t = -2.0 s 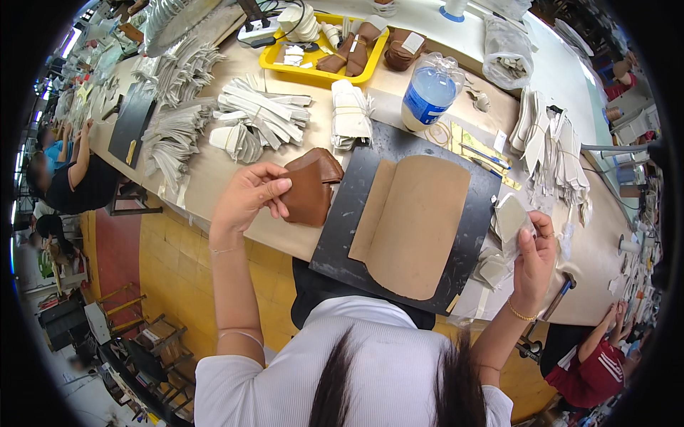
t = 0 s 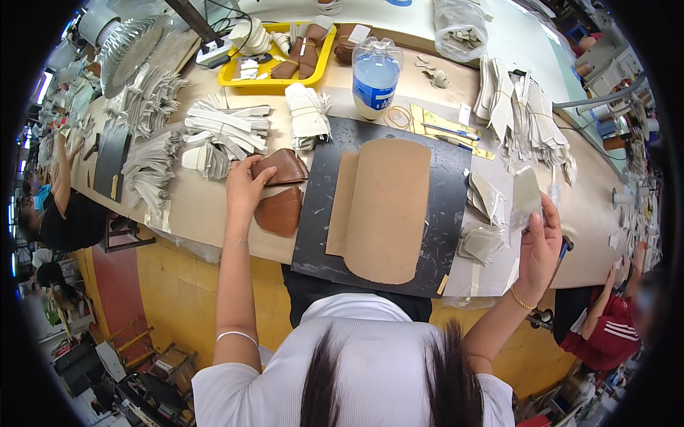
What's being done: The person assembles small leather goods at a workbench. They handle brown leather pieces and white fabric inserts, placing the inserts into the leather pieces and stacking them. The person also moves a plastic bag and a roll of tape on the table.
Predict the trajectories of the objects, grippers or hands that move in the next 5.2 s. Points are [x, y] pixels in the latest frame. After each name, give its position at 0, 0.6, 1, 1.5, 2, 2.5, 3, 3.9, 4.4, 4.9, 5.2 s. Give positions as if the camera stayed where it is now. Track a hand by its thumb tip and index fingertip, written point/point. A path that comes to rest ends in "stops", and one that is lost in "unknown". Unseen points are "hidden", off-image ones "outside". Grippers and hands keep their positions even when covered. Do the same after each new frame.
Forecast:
white fabric insert: [526, 196] [517, 187] [516, 186] [484, 192] stops
brown leather piece: [279, 211] [279, 211] [279, 211] [279, 211] [281, 210] [299, 227] [392, 235] [387, 220] [387, 220] [393, 220] [395, 219]
white fabric insert: [481, 242] [481, 242] [481, 242] [481, 242] [479, 239] [482, 237] [477, 238] [405, 241] stops
left hand: [273, 170]/[259, 160] [264, 166]/[252, 157] [260, 167]/[252, 160] [250, 177]/[242, 174] [273, 217]/[266, 212] [284, 238]/[280, 234] [382, 217]/[375, 226] [368, 190]/[371, 227] [367, 192]/[371, 228] [379, 226]/[372, 229] [376, 232]/[370, 229]
right hand: [535, 215]/[539, 195] [527, 206]/[532, 185] [526, 205]/[528, 188] [498, 201]/[505, 194] [486, 250]/[496, 237] [488, 282]/[494, 270] [494, 235]/[492, 223] [417, 233]/[418, 218] [415, 231]/[416, 217] [414, 229]/[414, 216] [414, 227]/[416, 208]

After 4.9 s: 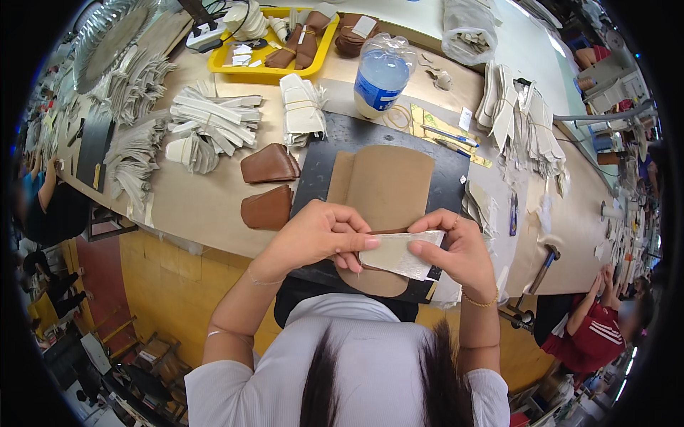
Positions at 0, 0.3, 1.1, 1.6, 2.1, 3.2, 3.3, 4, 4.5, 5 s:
brown leather piece: [389, 232] [392, 230] [386, 229] [387, 228] [389, 226] hidden hidden [449, 171] stops
white fabric insert: [398, 254] [398, 253] [386, 249] [366, 252] [385, 245] [448, 157] stops
brown leather piece: [266, 208] [266, 208] [266, 208] [266, 208] [266, 208] [266, 208] [266, 208] [271, 207] [270, 207] [393, 262]
left hand: [376, 240]/[368, 241] [373, 245]/[365, 240] [360, 241]/[353, 238] [355, 244]/[352, 242] [362, 239]/[352, 241] [257, 212]/[247, 200] [251, 213]/[245, 203] [251, 209]/[245, 206] [260, 226]/[254, 225] [376, 246]/[368, 241]
right hand: [412, 245]/[412, 230] [412, 243]/[414, 222] [415, 244]/[439, 202] [361, 302]/[365, 240] [424, 279]/[419, 221] [499, 201]/[508, 188] [502, 224]/[507, 214] [478, 258]/[488, 252] [469, 276]/[476, 275] [487, 254]/[489, 246]

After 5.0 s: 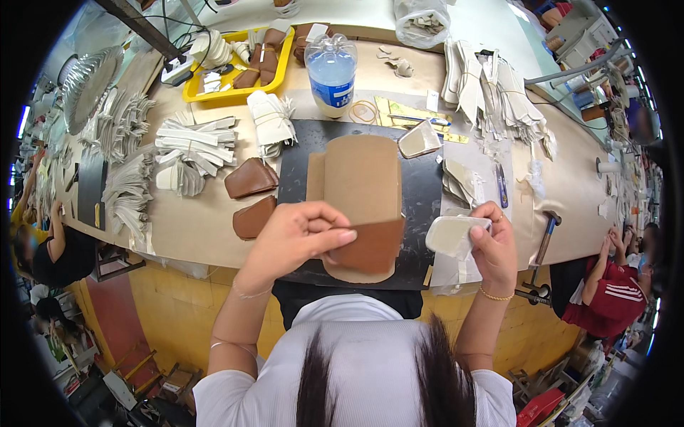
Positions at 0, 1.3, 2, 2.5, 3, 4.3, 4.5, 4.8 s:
brown leather piece: [367, 247] [348, 257] [366, 219] [386, 212] [347, 217] [421, 154] stops
white fabric insert: [454, 236] [372, 240] [367, 239] [390, 224] [356, 235] [420, 140] stops
left hand: [350, 235]/[344, 232] [347, 224]/[346, 233] [345, 230]/[340, 233] [333, 230]/[332, 228] [319, 226]/[313, 226] [244, 225]/[236, 213] stops
right hand: [471, 228]/[474, 220] [386, 231]/[392, 219] [391, 228]/[398, 202] [324, 296]/[316, 232] [363, 276]/[374, 206] [483, 157]/[489, 143] [476, 225]/[482, 210] [466, 242]/[480, 223]

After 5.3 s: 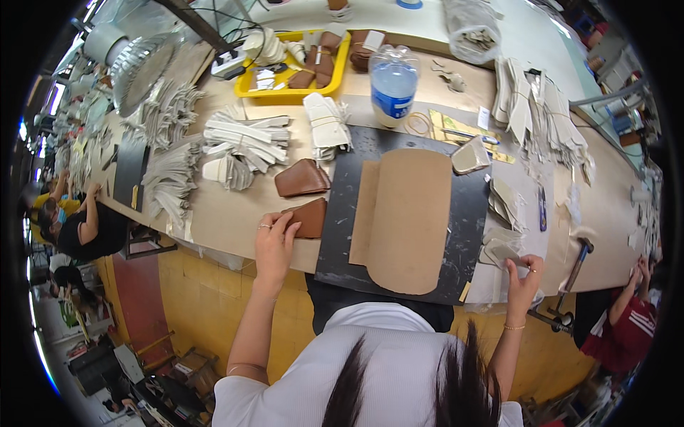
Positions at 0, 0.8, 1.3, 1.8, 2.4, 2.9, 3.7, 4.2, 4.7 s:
brown leather piece: [308, 219] [309, 218] [308, 229] [416, 257] [391, 246] [418, 240] [417, 240] [404, 258] [391, 276]
white fabric insert: [501, 252] [506, 253] [506, 269] [506, 246] [426, 261] [424, 261] [417, 259] [398, 257] [379, 254]
left hand: [296, 224]/[289, 213] [300, 224]/[291, 222] [295, 250]/[287, 247] [405, 248]/[398, 247] [393, 218]/[391, 250] [398, 242]/[394, 254] [392, 250]/[386, 252] [378, 246]/[374, 244] [358, 230]/[346, 234]
right hand: [509, 264]/[523, 261] [512, 262]/[518, 257] [512, 273]/[509, 265] [521, 243]/[530, 223] [443, 250]/[452, 222] [440, 251]/[448, 225] [437, 247]/[448, 220] [386, 303]/[405, 237] [375, 288]/[385, 230]

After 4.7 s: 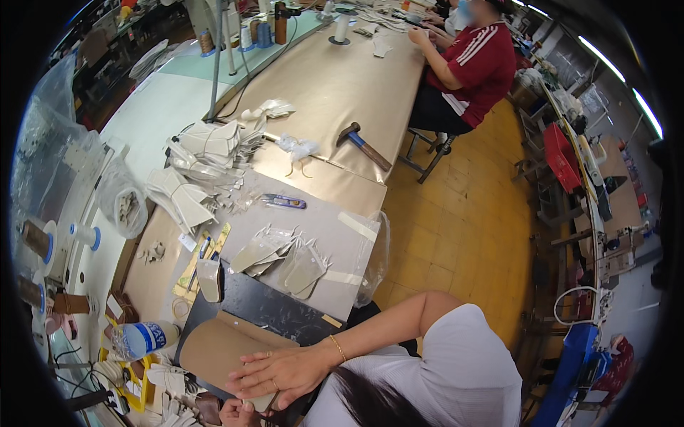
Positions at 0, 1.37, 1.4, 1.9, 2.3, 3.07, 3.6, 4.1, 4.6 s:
brown leather piece: [274, 404] [206, 298] stops
white fabric insert: [260, 400] [200, 285] stops
brown leather piece: [236, 424] [236, 424] [236, 424] [236, 424] [236, 421] [236, 426] [243, 397] [237, 396] [237, 394]
white fabric insert: [301, 269] [301, 269] [301, 269] [301, 269] [301, 269] [301, 269] [303, 264] [246, 363] [251, 381]
left hand: [245, 399]/[250, 404] [256, 423]/[241, 424] [256, 423]/[242, 424] [250, 421]/[237, 417] [246, 420]/[237, 416] outside [239, 390]/[241, 385] [241, 379]/[233, 376] [240, 389]/[252, 385]
right hand: [288, 410]/[239, 392] [237, 234]/[228, 218] [246, 233]/[238, 217] [314, 227]/[308, 215] [318, 232]/[309, 223] [318, 263]/[304, 250] [321, 256]/[319, 248] [266, 340]/[259, 332] [259, 362]/[256, 352]

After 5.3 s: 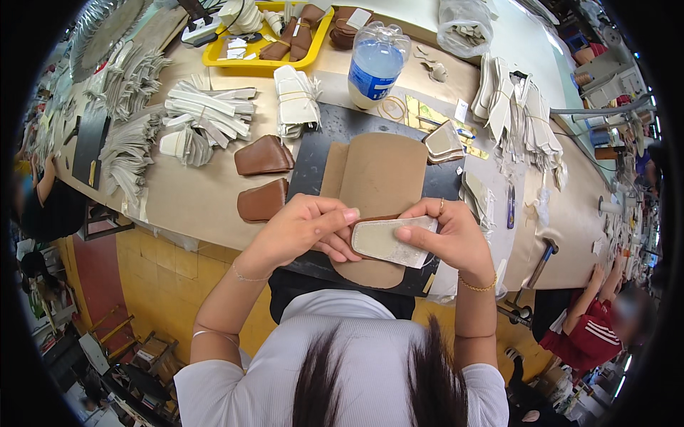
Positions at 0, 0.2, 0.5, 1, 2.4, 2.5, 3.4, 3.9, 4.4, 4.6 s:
brown leather piece: [369, 220] [372, 219] [379, 218] [378, 218] [403, 216] [435, 178] [443, 158] stops
white fabric insert: [391, 241] [391, 242] [393, 239] [385, 237] [410, 236] [445, 201] [442, 142] stops
left hand: [353, 208]/[360, 230] [354, 215]/[360, 229] [360, 232]/[357, 228] [352, 231]/[348, 229] [365, 234]/[367, 226] [350, 220]/[353, 209] [258, 206]/[254, 190] [258, 204]/[256, 187] [257, 204]/[257, 191] [252, 204]/[248, 193]
right hand: [398, 232]/[400, 223] [397, 232]/[400, 225] [399, 236]/[404, 209] [408, 233]/[417, 194] [436, 239]/[427, 236] [472, 191]/[465, 196] [487, 179]/[496, 169] [498, 231]/[502, 226] [494, 237]/[498, 232] [486, 244]/[491, 235]

